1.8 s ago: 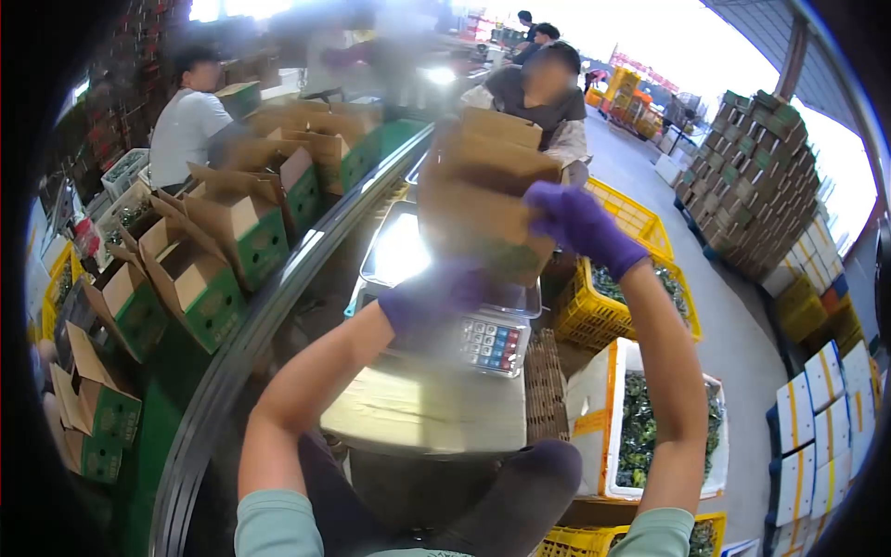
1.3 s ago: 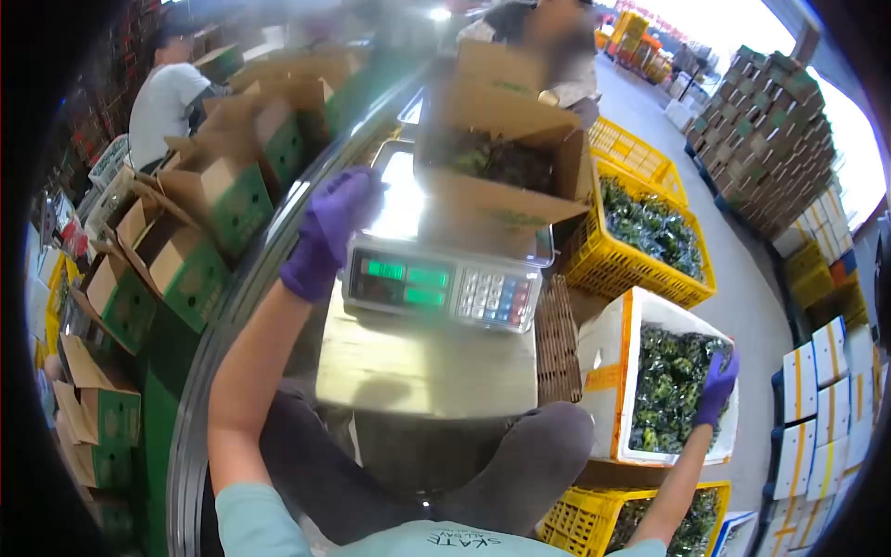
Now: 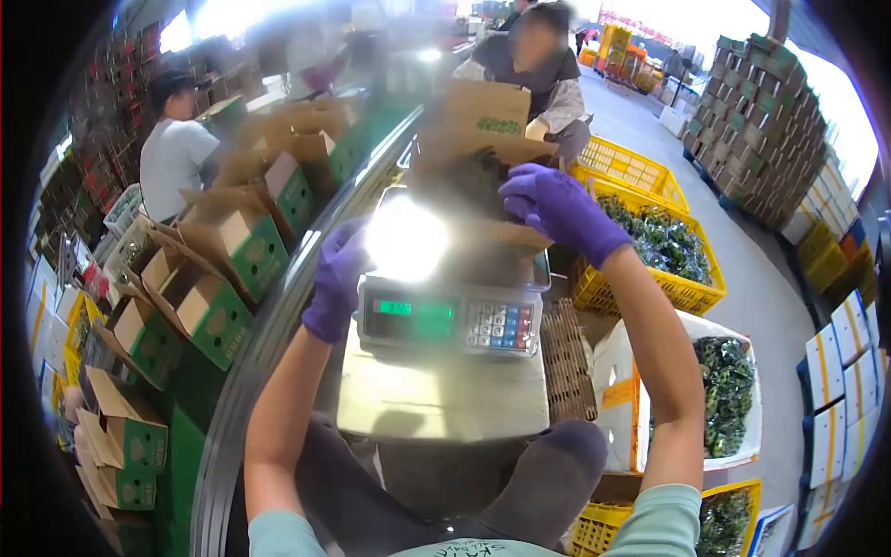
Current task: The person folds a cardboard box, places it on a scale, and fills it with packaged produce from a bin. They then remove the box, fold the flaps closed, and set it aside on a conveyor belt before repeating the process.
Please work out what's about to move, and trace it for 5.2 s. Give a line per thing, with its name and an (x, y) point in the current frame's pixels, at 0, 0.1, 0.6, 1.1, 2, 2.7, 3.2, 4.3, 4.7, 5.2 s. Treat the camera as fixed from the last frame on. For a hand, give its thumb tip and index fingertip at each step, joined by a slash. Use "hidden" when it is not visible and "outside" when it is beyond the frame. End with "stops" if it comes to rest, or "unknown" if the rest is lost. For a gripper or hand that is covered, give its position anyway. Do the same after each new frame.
brown and green cardboard box: (480, 192) (480, 192) (480, 192) (480, 192) (480, 192) (480, 192) (480, 192) (463, 304) (439, 391) (422, 400)
plastic-wrapped green fruit: hidden hidden hidden hidden (685, 532) (465, 196) (486, 201) hidden hidden hidden
left hand: (362, 231)/(373, 225) (358, 231)/(368, 224) (357, 228)/(366, 219) (362, 252)/(369, 231) (322, 243)/(333, 226) (403, 229)/(404, 188) (322, 210)/(331, 184) (394, 306)/(406, 289) (355, 355)/(373, 329) (378, 383)/(391, 353)
right hand: (523, 193)/(519, 181) (551, 204)/(546, 192) (658, 428)/(661, 427) (670, 424)/(677, 421) (700, 533)/(694, 522) (466, 216)/(479, 168) (607, 241)/(625, 206) (552, 382)/(564, 361) (520, 451)/(526, 418) (459, 393)/(465, 378)

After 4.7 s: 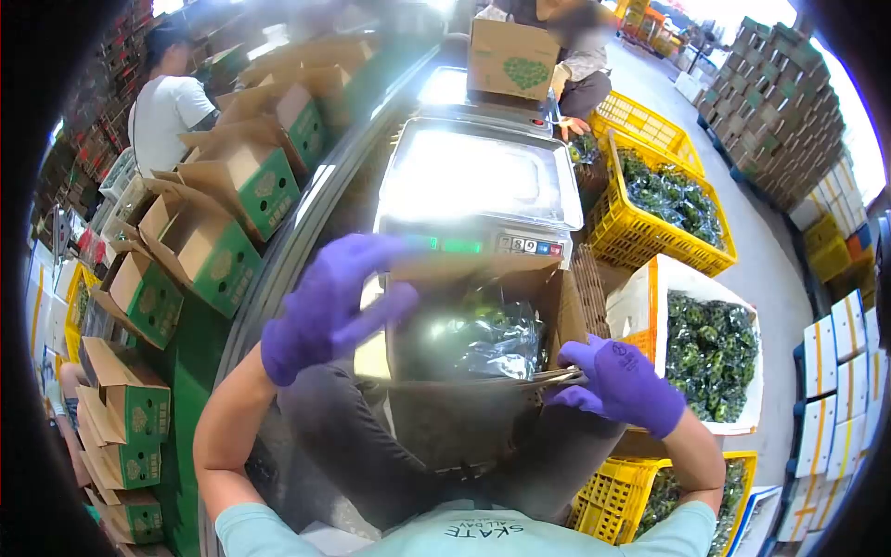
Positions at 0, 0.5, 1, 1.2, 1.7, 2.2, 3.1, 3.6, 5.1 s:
brown and green cardboard box: (480, 327) (474, 334) (475, 325) (470, 326) (467, 327) (463, 335) (472, 411) (238, 369) hidden
left hand: (394, 283)/(415, 254) (421, 316)/(439, 280) (456, 368)/(488, 324) (440, 350)/(473, 313) (501, 354)/(530, 280) (499, 420)/(498, 311) (461, 432)/(502, 371) (279, 513)/(129, 436) (561, 277)/(563, 198)
right hand: (564, 394)/(571, 358) (517, 325)/(523, 309) (509, 340)/(508, 333) (529, 330)/(537, 311) (509, 359)/(503, 334) (516, 340)/(531, 295) (518, 441)/(501, 411) (388, 369)/(337, 345) (727, 319)/(719, 304)

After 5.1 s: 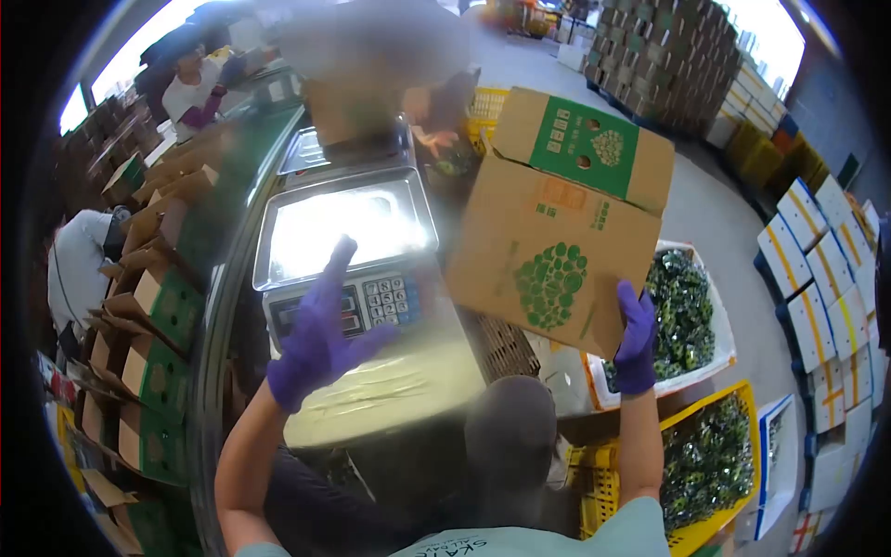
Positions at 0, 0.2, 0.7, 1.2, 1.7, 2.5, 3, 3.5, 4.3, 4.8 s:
brown and green cardboard box: (564, 223) (449, 250) (443, 356) (376, 419) (356, 381) (354, 377) (441, 364) (644, 249) (635, 300) (639, 294)
left hand: (380, 322)/(353, 248) (361, 313)/(367, 278) (394, 438)/(393, 391) (266, 412)/(288, 340) (346, 333)/(361, 285) (384, 400)/(360, 278) (404, 430)/(415, 317) (624, 238)/(604, 203) (632, 293)/(614, 277) (638, 285)/(623, 275)
right hand: (621, 286)/(610, 271) (552, 310)/(541, 285) (484, 307)/(520, 257) (508, 384)/(496, 314) (412, 364)/(437, 340) (397, 365)/(410, 340) (443, 330)/(436, 262) (675, 307)/(693, 313) (687, 309)/(688, 313) (672, 312)/(667, 312)

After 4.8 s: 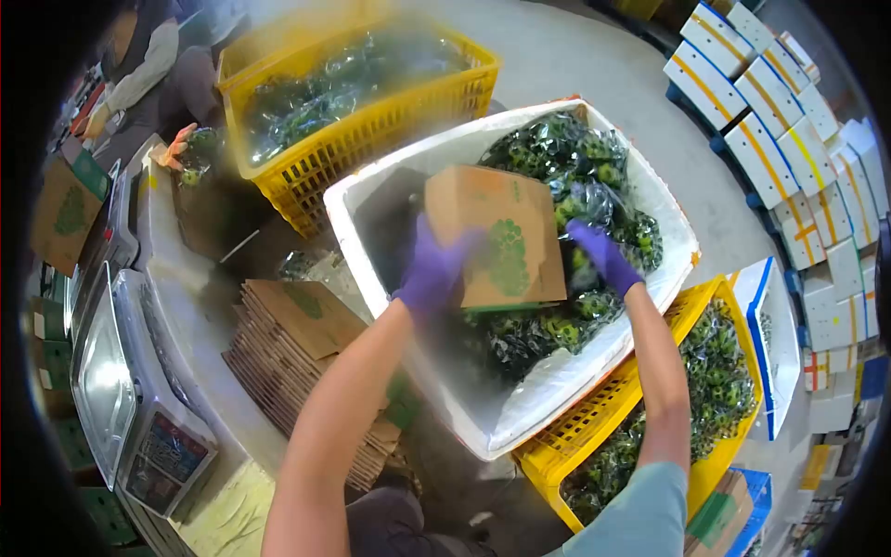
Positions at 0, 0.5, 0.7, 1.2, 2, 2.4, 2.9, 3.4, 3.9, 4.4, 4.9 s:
brown and green cardboard box: (494, 240) (492, 238) (493, 237) (500, 235) (408, 284) (83, 453) hidden hidden hidden hidden (101, 480)
bunch of wrapped green fruit: (585, 216) (586, 215) (588, 223) (604, 236) hidden hidden hidden (102, 490) stops
left hand: (480, 231)/(453, 210) (475, 234)/(441, 210) (480, 232)/(450, 206) (446, 229)/(435, 210) (254, 352)/(320, 317) (122, 467)/(119, 442) unknown
right hand: (576, 229)/(569, 224) (601, 220)/(597, 208) (599, 219)/(592, 212) (590, 239)/(583, 230) unknown

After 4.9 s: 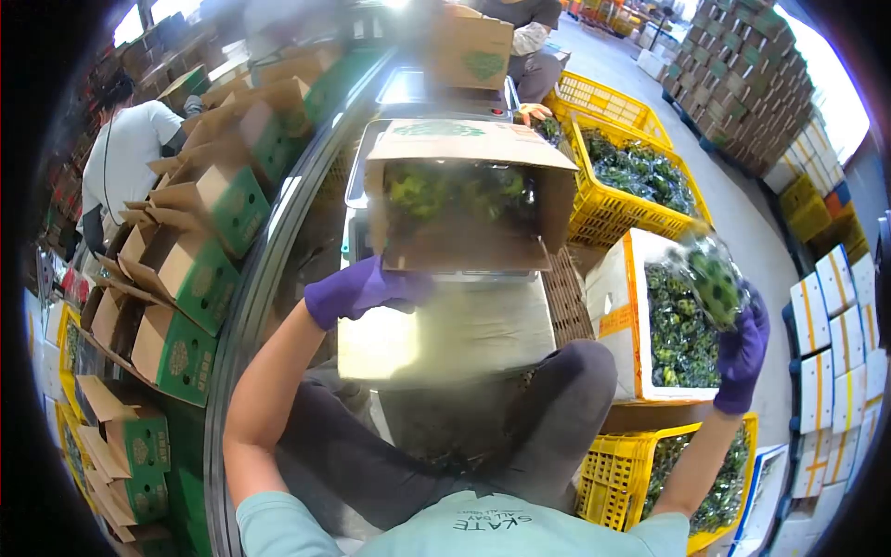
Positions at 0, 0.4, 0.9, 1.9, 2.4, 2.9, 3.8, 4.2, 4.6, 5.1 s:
plastic-wrapped green fruit: (713, 283) (729, 366) (720, 345) hidden hidden hidden hidden hidden hidden hidden
plastic-wrapped green fruit: hidden hidden hidden hidden hidden hidden (706, 450) (651, 389) (528, 222) (529, 205)
left hand: (421, 287)/(433, 272) (425, 367)/(433, 358) (435, 392)/(438, 387) (501, 197)/(516, 184) (679, 297)/(724, 251) (439, 216)/(426, 155) (499, 257)/(496, 194) (486, 295)/(505, 240) (322, 295)/(319, 232) (383, 280)/(387, 235)
right hand: (745, 311)/(744, 285) (745, 390)/(746, 377) (737, 365)/(737, 352) (690, 352)/(698, 328) (729, 334)/(769, 296) (654, 479)/(657, 480) (700, 450)/(701, 449) (661, 434)/(662, 423) (536, 263)/(519, 248) (692, 430)/(691, 430)

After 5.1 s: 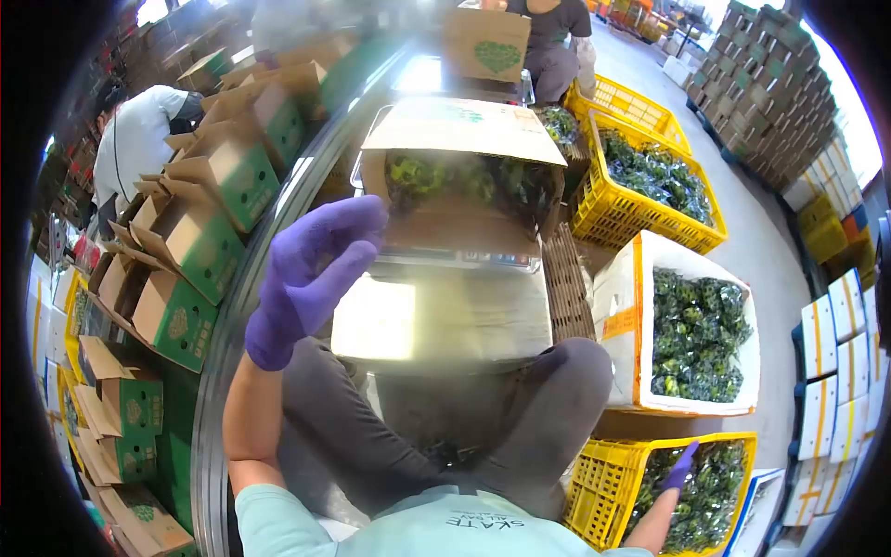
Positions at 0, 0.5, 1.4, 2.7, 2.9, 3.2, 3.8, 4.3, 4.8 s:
brown and green cardboard box: (464, 174) (464, 174) (464, 174) (486, 168) (484, 166) (486, 191) (430, 292) (431, 285) (423, 289)
left hand: (364, 250)/(372, 207) (364, 257)/(375, 212) (280, 247)/(285, 212) (398, 100)/(416, 104) (398, 100)/(418, 108) (408, 159)/(418, 161) (382, 300)/(399, 261) (416, 293)/(421, 276) (390, 317)/(391, 313)
right hand: (688, 444)/(688, 444) (670, 463)/(672, 459) (534, 279)/(554, 235) (557, 117)/(558, 102) (513, 219)/(585, 147) (533, 155)/(614, 68) (479, 270)/(512, 200) (474, 294)/(461, 280) (472, 292)/(467, 287)

